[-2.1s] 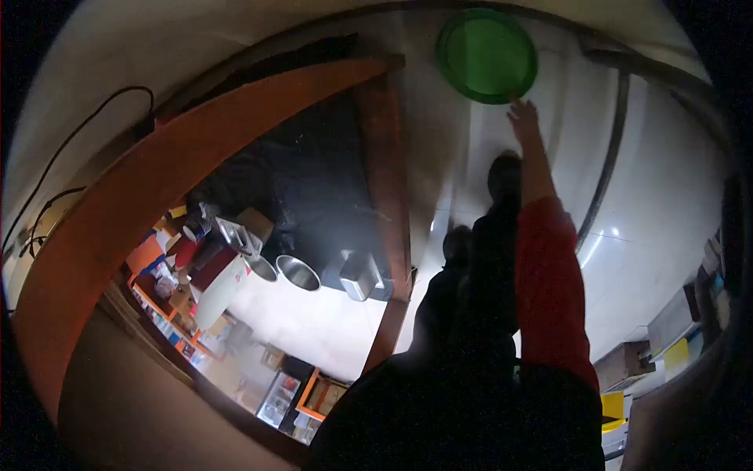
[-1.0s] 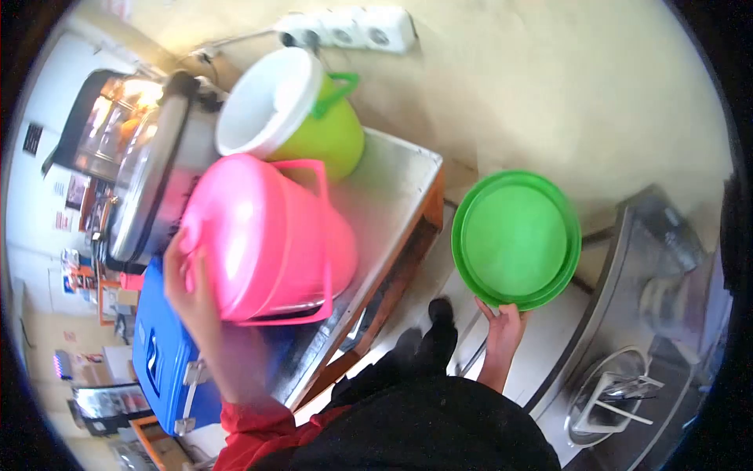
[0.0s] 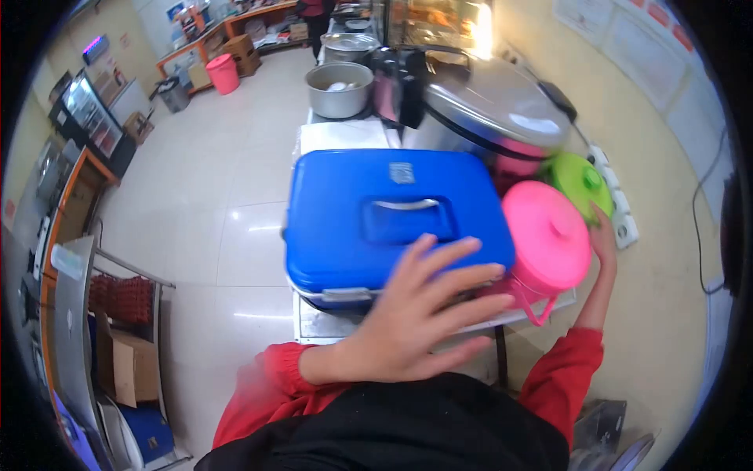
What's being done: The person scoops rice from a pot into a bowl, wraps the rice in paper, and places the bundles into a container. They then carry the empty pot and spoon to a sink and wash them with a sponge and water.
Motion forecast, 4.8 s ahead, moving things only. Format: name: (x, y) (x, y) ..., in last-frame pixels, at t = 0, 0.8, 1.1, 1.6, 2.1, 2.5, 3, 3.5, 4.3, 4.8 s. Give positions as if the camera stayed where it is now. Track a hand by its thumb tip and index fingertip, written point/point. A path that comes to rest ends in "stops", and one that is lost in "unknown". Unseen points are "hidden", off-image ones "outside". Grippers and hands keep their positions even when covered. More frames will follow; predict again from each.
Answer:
metal rice pot: (339, 89) (339, 89) (339, 89) (339, 89) (340, 85) (289, 98) (210, 153) (219, 198) (213, 192) (179, 339)
yellow rice spoon: hidden hidden (327, 83) (327, 83) (327, 83) (287, 98) (207, 153) (225, 197) (224, 188) (187, 345)
small plastic-wrapped bowl: (339, 87) (339, 87) (339, 87) (335, 91) (334, 75) (289, 100) (283, 243) (373, 250) hidden hidden
left hand: (474, 340)/(500, 299) (222, 242)/(227, 208) (183, 198)/(190, 189) (236, 100)/(241, 95) (316, 83)/(322, 80) (261, 98)/(274, 89) (195, 153)/(202, 145) (198, 194)/(203, 190) (198, 176)/(217, 171) (170, 305)/(192, 321)
right hand: (593, 227)/(590, 202) (237, 230)/(232, 218) (211, 160)/(214, 150) (347, 75)/(347, 73) (338, 64)/(346, 66) (262, 89)/(275, 100) (276, 240)/(280, 244) (369, 251)/(375, 254) (220, 304)/(219, 305) (163, 353)/(179, 346)

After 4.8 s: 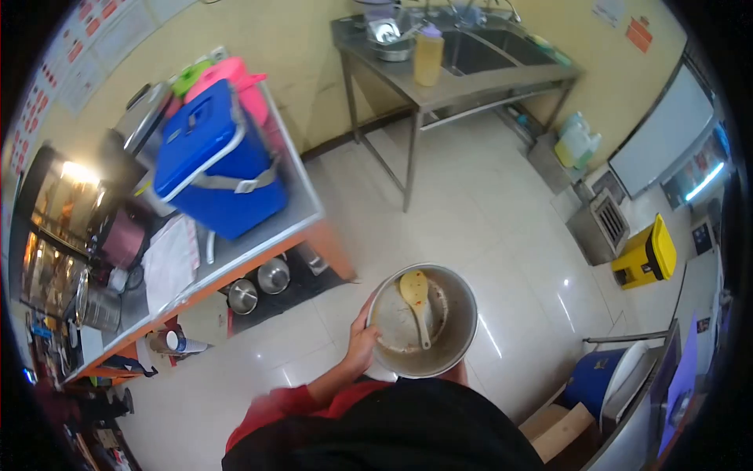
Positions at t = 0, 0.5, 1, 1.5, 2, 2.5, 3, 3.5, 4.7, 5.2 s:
metal rice pot: (421, 320) (512, 222) (562, 145) (548, 78) (514, 67) (512, 89) (516, 75) stops
yellow rice spoon: (416, 301) (514, 198) (559, 126) (543, 64) (512, 60) (510, 83) stops
left hand: (379, 333)/(377, 295) (495, 195)/(494, 168) (548, 106)/(548, 94) (545, 55)/(535, 48) (514, 48)/(506, 47) (512, 68)/(508, 74) (515, 50)/(512, 52) (521, 47)/(520, 49) (512, 94)/(512, 97) (515, 99)/(515, 101)
right hand: (460, 341)/(439, 334) (547, 222)/(532, 219) (593, 146)/(580, 150) (578, 65)/(571, 71) (535, 51)/(533, 57) (509, 55)/(507, 54) (470, 20)/(471, 17) (506, 32)/(509, 34) (547, 48)/(544, 43) (540, 31)/(540, 30)

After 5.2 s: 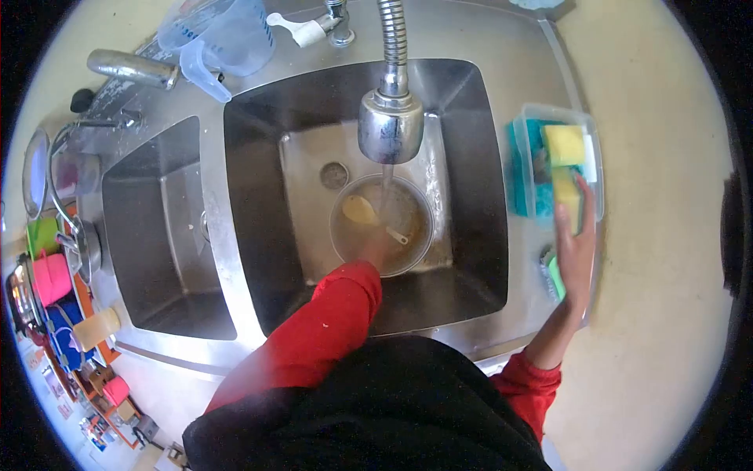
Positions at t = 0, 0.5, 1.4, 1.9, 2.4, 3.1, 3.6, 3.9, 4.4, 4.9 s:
yellow rice spoon: (368, 217) (385, 209) (340, 241) (340, 237) (337, 239) (349, 235) (342, 219) (347, 226) (346, 220) (361, 229)
yellow and green sponge: (567, 194) (427, 221) (348, 223) (357, 222) (368, 221) (342, 218) (357, 223) (365, 212) (387, 210) (364, 192)
left hand: (386, 229)/(385, 232) (388, 221)/(386, 224) (345, 245)/(347, 247) (345, 243)/(348, 244) (344, 243)/(347, 248) (351, 249)/(350, 247) (344, 231)/(348, 230) (353, 237)/(357, 239) (350, 230)/(352, 231) (357, 245)/(353, 231)
right hand: (556, 202)/(576, 178) (428, 230)/(437, 208) (349, 237)/(349, 224) (357, 238)/(361, 224) (362, 231)/(370, 220) (346, 226)/(353, 215) (360, 234)/(368, 223) (352, 238)/(356, 227) (375, 222)/(381, 211) (365, 201)/(373, 192)

